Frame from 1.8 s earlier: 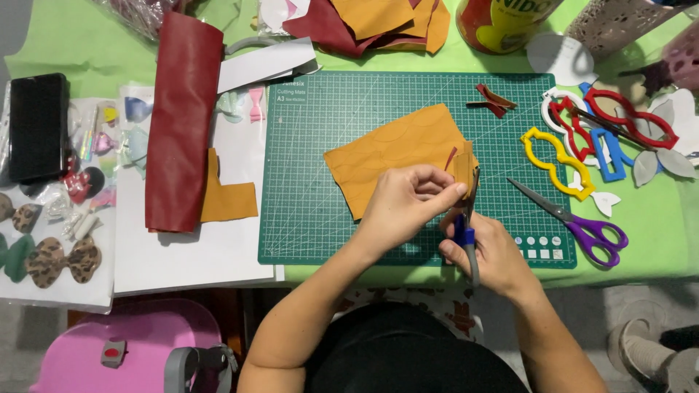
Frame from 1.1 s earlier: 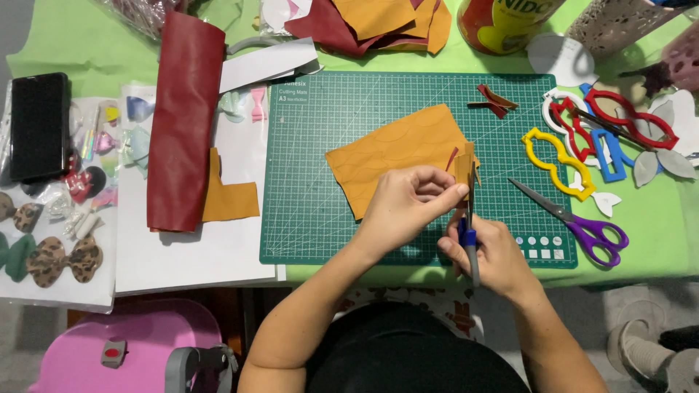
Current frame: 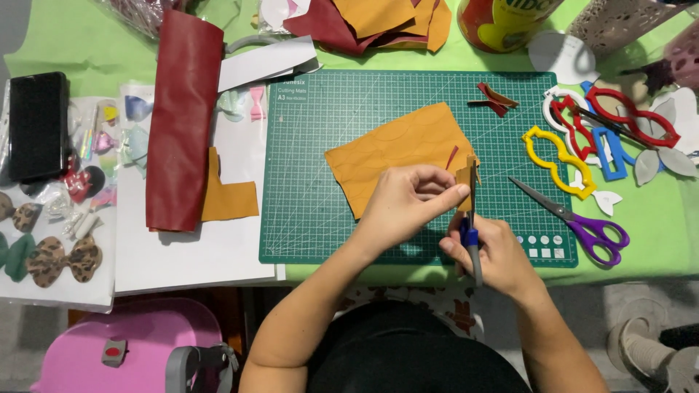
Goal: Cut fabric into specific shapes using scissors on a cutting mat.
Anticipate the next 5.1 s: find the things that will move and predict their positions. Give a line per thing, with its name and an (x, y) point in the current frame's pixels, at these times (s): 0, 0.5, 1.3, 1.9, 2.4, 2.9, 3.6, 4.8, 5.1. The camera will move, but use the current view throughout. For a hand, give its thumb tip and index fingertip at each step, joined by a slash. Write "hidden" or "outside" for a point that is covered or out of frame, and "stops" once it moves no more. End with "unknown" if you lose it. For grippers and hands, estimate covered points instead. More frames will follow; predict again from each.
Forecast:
blue and gray scissors: (471, 226) (468, 225) (470, 224) (473, 221) (471, 216) (471, 214) (499, 190) (467, 222) (468, 222)
small mustard fabric strip: (463, 182) (465, 196) (466, 206) (468, 204) (442, 176) (441, 178) (446, 190) (465, 170) (465, 169)
left hand: (463, 191)/(458, 188) (463, 189)/(459, 186) (465, 194)/(464, 192) (471, 193)/(468, 186) (462, 176)/(461, 173) (461, 180)/(459, 178) (455, 200)/(456, 192) (462, 179)/(460, 176) (462, 179)/(460, 177)
right hand: (442, 242)/(453, 247) (438, 238)/(455, 243) (439, 239)/(456, 243) (441, 232)/(456, 244) (442, 237)/(453, 235) (443, 236)/(454, 234) (462, 198)/(468, 191) (439, 242)/(449, 231) (439, 242)/(450, 233)

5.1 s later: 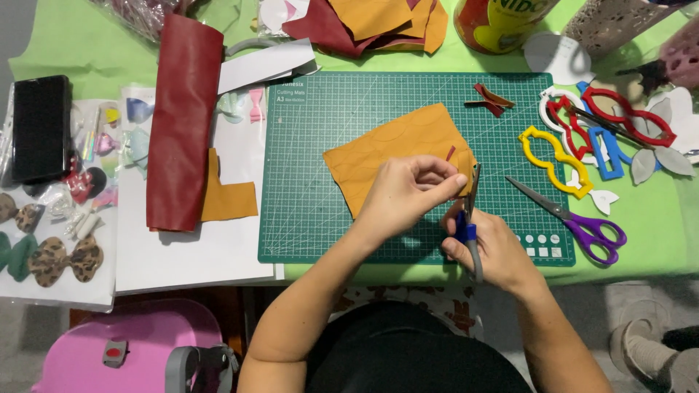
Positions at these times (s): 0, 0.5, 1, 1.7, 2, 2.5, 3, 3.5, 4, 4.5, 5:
blue and gray scissors: (467, 223) (469, 223) (470, 223) (471, 222) (469, 221) (472, 221) (471, 221) (461, 222) (485, 172) (486, 120) (476, 139)
small mustard fabric strip: (464, 170) (464, 177) (464, 182) (465, 187) (464, 190) (468, 196) (466, 199) (428, 192) (459, 173) (471, 107) (479, 107)
thin red and mustard fabric trimmings: (450, 154) (450, 154) (450, 154) (450, 154) (450, 154) (450, 154) (450, 154) (450, 154) (450, 154) (450, 154) (465, 163)
left hand: (461, 180)/(459, 178) (462, 182)/(459, 178) (460, 179)/(459, 175) (464, 185)/(461, 181) (461, 178)/(459, 174) (465, 182)/(463, 178) (464, 183)/(462, 180) (428, 181)/(428, 178) (439, 182)/(441, 168) (457, 263)/(457, 236) (454, 242)/(449, 220)
right hand: (439, 243)/(449, 233) (439, 239)/(452, 241) (441, 239)/(455, 244) (441, 237)/(453, 239) (441, 237)/(453, 241) (439, 233)/(452, 237) (438, 234)/(452, 240) (442, 247)/(449, 244) (455, 184)/(464, 172) (475, 141)/(482, 118) (471, 173)/(473, 148)

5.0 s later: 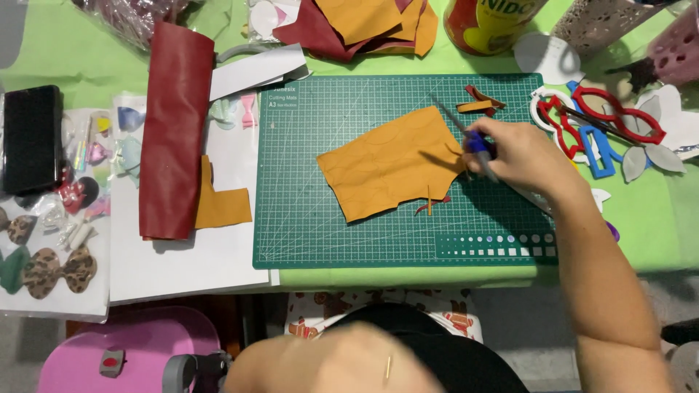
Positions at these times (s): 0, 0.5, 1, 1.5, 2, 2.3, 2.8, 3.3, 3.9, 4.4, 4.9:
blue and gray scissors: (472, 140) (473, 170) (455, 195) (472, 156) (465, 41) (478, 122) (497, 179) (492, 183) (509, 132) (525, 122) (448, 273)
large mustard fabric piece with traced outlines: (390, 164) (390, 164) (390, 164) (390, 164) (390, 164) (390, 164) (390, 164) (397, 170) (391, 176) (410, 165) (344, 162)
thin red and mustard fabric trimmings: (461, 166) (459, 182) (447, 206) (444, 126) (442, 56) stops
left hand: (452, 245)/(447, 222) (427, 213)/(425, 203) (430, 224)/(437, 211) (328, 229)/(332, 217) (302, 260)/(305, 252) (327, 240)/(326, 228) (371, 195)/(352, 131) (371, 190)/(346, 146) (376, 154)/(376, 144) (401, 189)/(400, 150) (398, 166)/(400, 160)
right hand: (468, 173)/(469, 149) (463, 196)/(467, 174) (456, 220)/(453, 194) (480, 170)/(477, 156) (454, 75)/(472, 44) (485, 155)/(474, 121) (470, 207)/(480, 175) (462, 202)/(475, 185) (467, 149)/(489, 143) (483, 134)/(506, 131) (436, 294)/(439, 288)

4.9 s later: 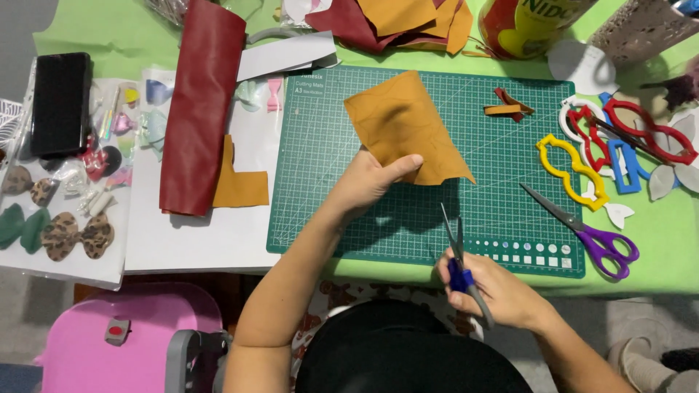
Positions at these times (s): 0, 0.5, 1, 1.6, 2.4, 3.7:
blue and gray scissors: (460, 271) (455, 225) (458, 227) (457, 224) (455, 220) (457, 228)
large mustard fabric piece with traced outlines: (406, 129) (413, 135) (418, 136) (430, 144) (437, 148) (443, 165)
left hand: (421, 159)/(422, 154) (429, 173)/(423, 140) (433, 180)/(427, 145) (438, 183)/(434, 151) (442, 174)/(439, 140) (445, 195)/(448, 171)
right hand: (446, 291)/(448, 286) (431, 253)/(438, 240) (428, 252)/(441, 249) (421, 252)/(428, 245) (422, 240)/(432, 253) (420, 247)/(429, 257)

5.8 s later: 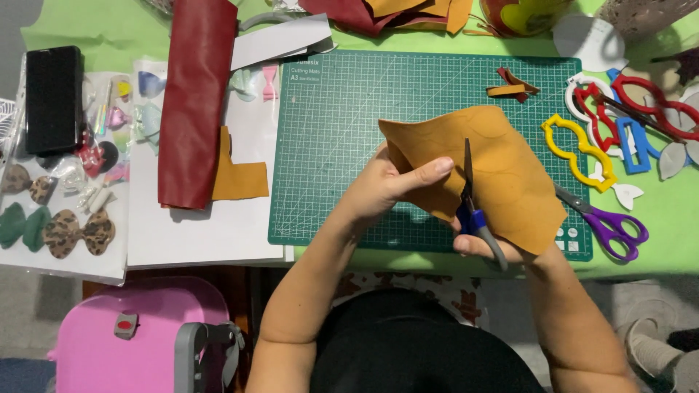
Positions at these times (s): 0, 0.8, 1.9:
left hand: (449, 166)/(456, 150) (452, 157)/(434, 163) (449, 160)/(430, 170)
right hand: (448, 252)/(444, 218) (439, 244)/(441, 200) (425, 237)/(428, 235)

